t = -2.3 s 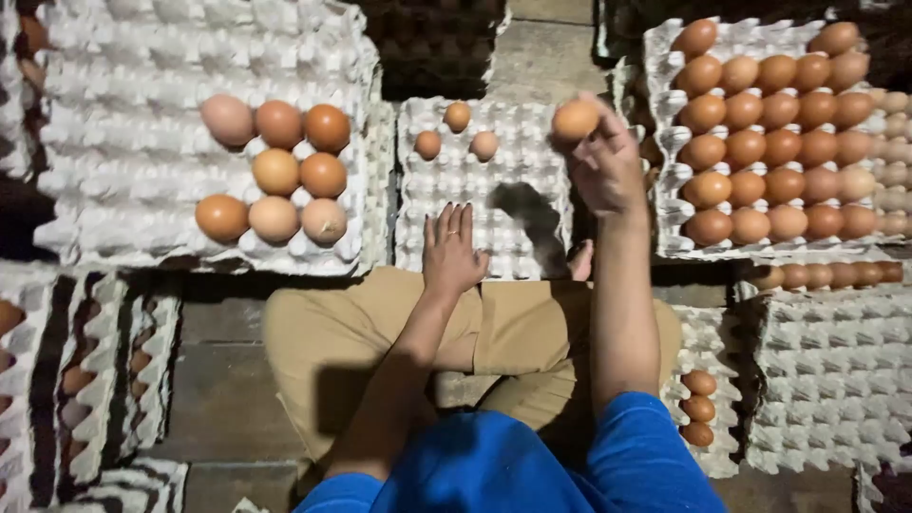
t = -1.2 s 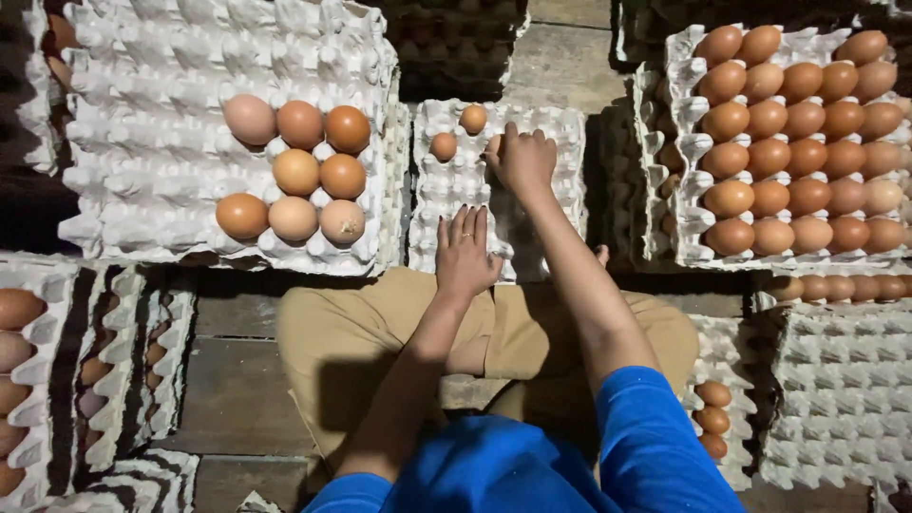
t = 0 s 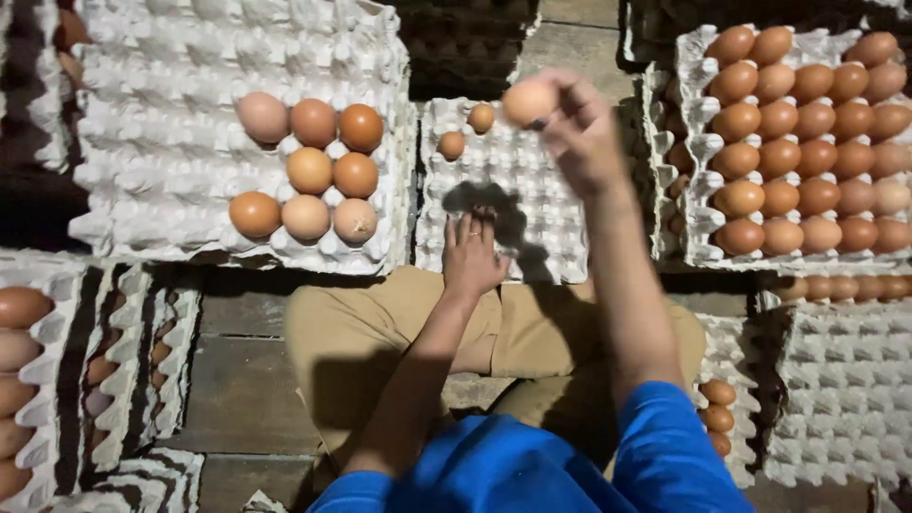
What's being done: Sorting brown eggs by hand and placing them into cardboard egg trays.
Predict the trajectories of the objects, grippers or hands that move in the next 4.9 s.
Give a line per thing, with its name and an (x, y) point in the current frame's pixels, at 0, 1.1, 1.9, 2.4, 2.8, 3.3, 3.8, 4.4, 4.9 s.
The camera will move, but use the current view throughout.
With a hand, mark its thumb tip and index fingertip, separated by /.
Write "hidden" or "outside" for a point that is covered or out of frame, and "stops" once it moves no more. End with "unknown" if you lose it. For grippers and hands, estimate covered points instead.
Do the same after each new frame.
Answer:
pale brown egg: (529, 103) hidden (822, 54) (822, 54) (822, 54) (822, 54) (822, 54) (822, 54) hidden
brown egg: (450, 144) (450, 144) (553, 99) hidden hidden hidden (828, 56) hidden hidden
greenish-grey cardboard egg tray: (852, 395) (852, 395) (852, 395) (852, 395) (852, 395) (852, 395) (872, 412) (889, 225) (790, 150)
left hand: (501, 255)/(483, 227) (494, 255)/(486, 206) stops

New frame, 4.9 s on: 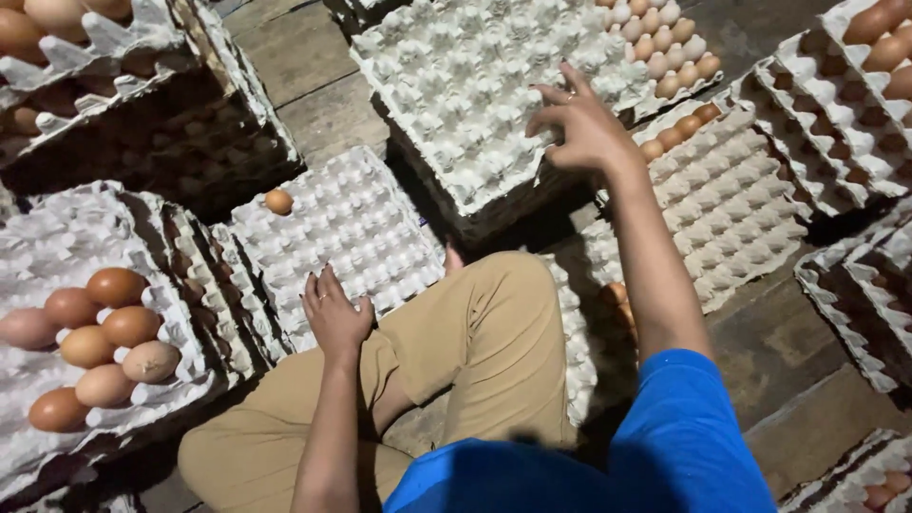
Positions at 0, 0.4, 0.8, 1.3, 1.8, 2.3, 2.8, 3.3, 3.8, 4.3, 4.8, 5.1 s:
orange-brown egg: (278, 202) (278, 202) (287, 201) (289, 201) (485, 74) (461, 72) (439, 76) (455, 72) stops
whitish cardboard egg tray: (339, 245) (339, 245) (339, 245) (339, 245) (345, 239) (329, 189) (348, 200) (464, 219) (738, 242) (745, 229) (695, 233) (694, 230)
left hand: (364, 298)/(328, 269) (364, 300)/(329, 270) (372, 305)/(338, 271) (370, 302)/(338, 269) (360, 296)/(332, 265) (354, 294)/(309, 254) (369, 313)/(322, 273) (451, 321)/(441, 274) (517, 358)/(520, 328) unknown
right hand: (577, 152)/(535, 137) (491, 151)/(475, 121) (307, 223)/(287, 198) (287, 215)/(274, 185) (489, 98)/(485, 57) (472, 83)/(464, 59) (452, 89)/(444, 65) (566, 286)/(583, 249) (773, 345)/(797, 328) (761, 323)/(759, 312) (730, 298)/(727, 295) (724, 294)/(722, 306)

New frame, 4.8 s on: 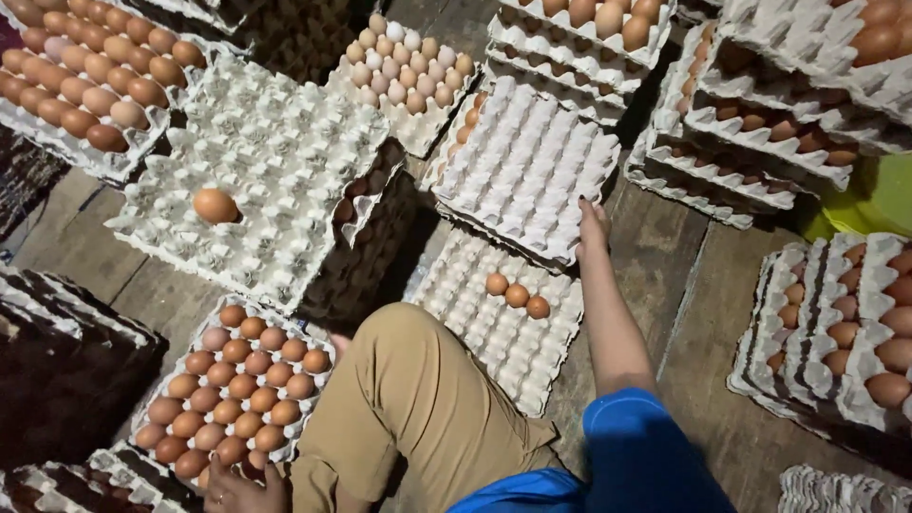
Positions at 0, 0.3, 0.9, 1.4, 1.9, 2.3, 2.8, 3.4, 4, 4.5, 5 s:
whitish cardboard egg tray: (529, 168) (531, 165) (517, 129) stops
reddish-brown egg: (231, 450) (231, 450) (231, 450) (231, 450) (231, 450) (222, 433) (206, 461) (227, 470) outside outside outside
orange-brown egg: (265, 399) (265, 399) (265, 399) (265, 399) (265, 399) (266, 377) (222, 389) (252, 366) (241, 371) (230, 368) (214, 370)
left hand: (265, 465)/(216, 458) (271, 466)/(221, 452) (253, 486)/(222, 485) (260, 478)/(238, 472) (251, 423)/(215, 437) (251, 418)/(218, 434) (190, 460)/(201, 443) (237, 461)/(243, 461) outside outside outside
right hand: (583, 202)/(584, 200) (581, 200)/(590, 208) (419, 249)/(422, 232) (267, 381)/(253, 369) (268, 384)/(243, 370) (280, 382)/(262, 361) (230, 379)/(218, 372) (228, 346)/(239, 351) (229, 357)/(230, 359) (230, 352)/(223, 352) (222, 354)/(207, 355)

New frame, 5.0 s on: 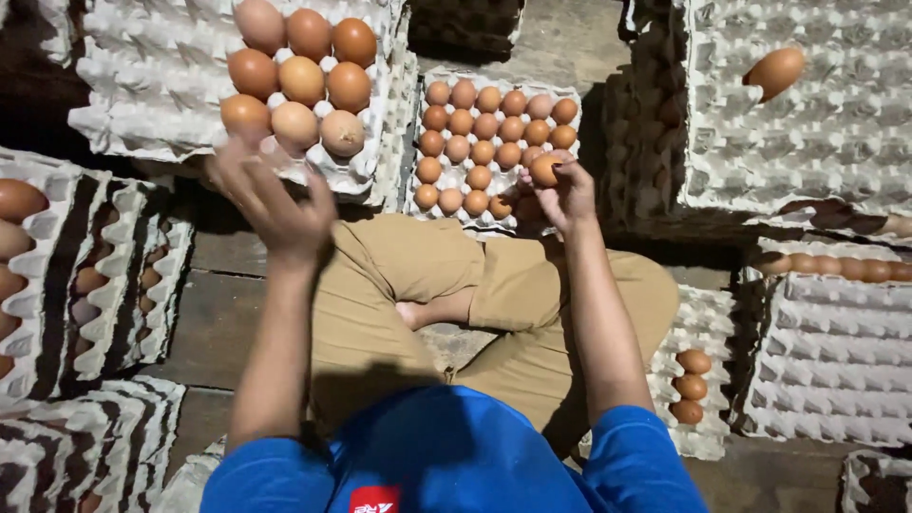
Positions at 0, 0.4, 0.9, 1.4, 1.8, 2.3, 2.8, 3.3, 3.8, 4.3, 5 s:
orange-brown egg: (546, 171) (498, 119) (364, 17) (368, 24) stops
brown egg: (463, 94) (463, 94) (463, 94) (463, 94) (463, 94) (459, 110) (466, 104) (459, 89) outside (322, 14) (322, 15)
left hand: (306, 154)/(261, 148) (329, 200)/(308, 174) (340, 213)/(314, 183) (339, 212)/(316, 184) (331, 208)/(313, 181) (328, 207)/(312, 181) (333, 210)/(315, 182) (334, 207)/(318, 179) (348, 211)/(322, 184) (352, 209)/(327, 184) (342, 207)/(322, 181)
right hand: (558, 170)/(551, 154) (510, 116)/(505, 104) (375, 35)/outside (420, 20)/outside (473, 153)/(492, 134) (456, 124)/(467, 102) (461, 104)/(487, 77) (479, 74)/(465, 71) (355, 5)/outside (330, 24)/(316, 20) (567, 127)/(566, 103)

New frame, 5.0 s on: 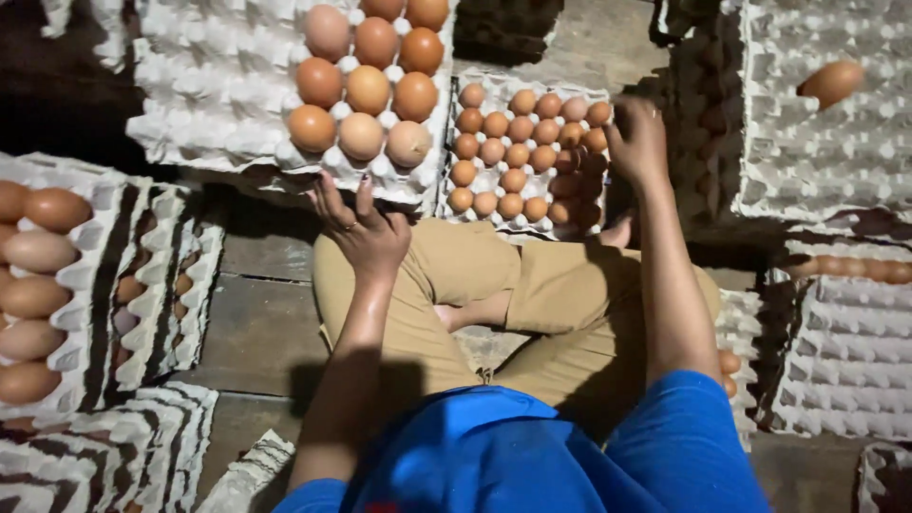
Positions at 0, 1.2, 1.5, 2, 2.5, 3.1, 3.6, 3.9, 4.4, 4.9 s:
orange-brown egg: (570, 135) (574, 136) (557, 117) (410, 11) outside outside stops
right hand: (611, 127)/(612, 102) (560, 146)/(582, 130) (559, 135)/(567, 101) (427, 37)/outside (353, 17)/outside (452, 21)/outside (584, 188)/(580, 177) (645, 194)/(644, 177) (558, 193)/(585, 178) (569, 212)/(567, 192)

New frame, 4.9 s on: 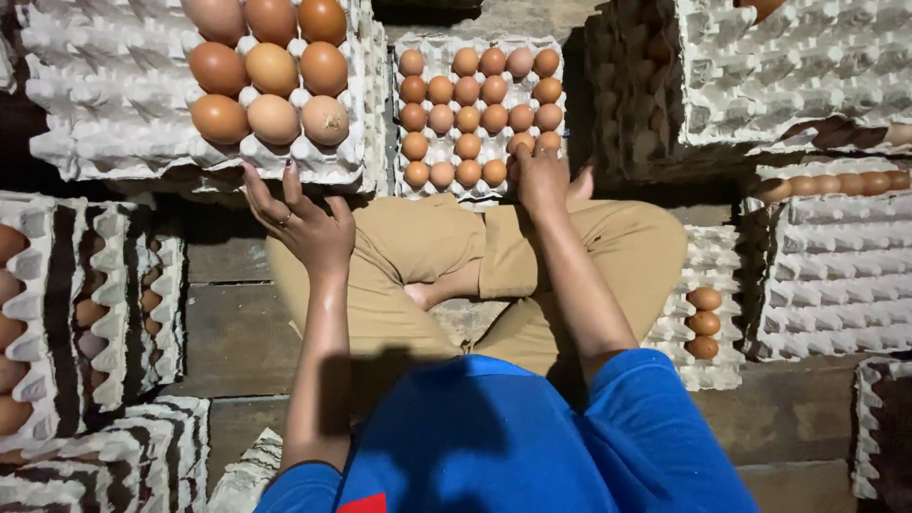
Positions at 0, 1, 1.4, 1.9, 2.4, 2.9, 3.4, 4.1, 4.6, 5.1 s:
brown egg: (519, 170) (202, 15) (159, 15) stops
pale pinkish egg: (520, 61) (520, 61) (520, 61) (520, 61) (526, 85) (484, 60) outside hidden hidden hidden
left hand: (317, 189)/(291, 163) (336, 196)/(313, 167) (324, 190)/(309, 182) (327, 205)/(302, 182) (324, 202)/(302, 177) (319, 200)/(296, 174) (331, 201)/(301, 173) (328, 201)/(308, 173) (327, 191)/(305, 168) (322, 191)/(301, 164)
right hand: (524, 177)/(520, 157) (218, 40)/outside (182, 45)/(171, 26) outside (522, 86)/(532, 79) (500, 55)/(492, 35) outside outside (585, 47)/(579, 23) (540, 127)/(565, 125)

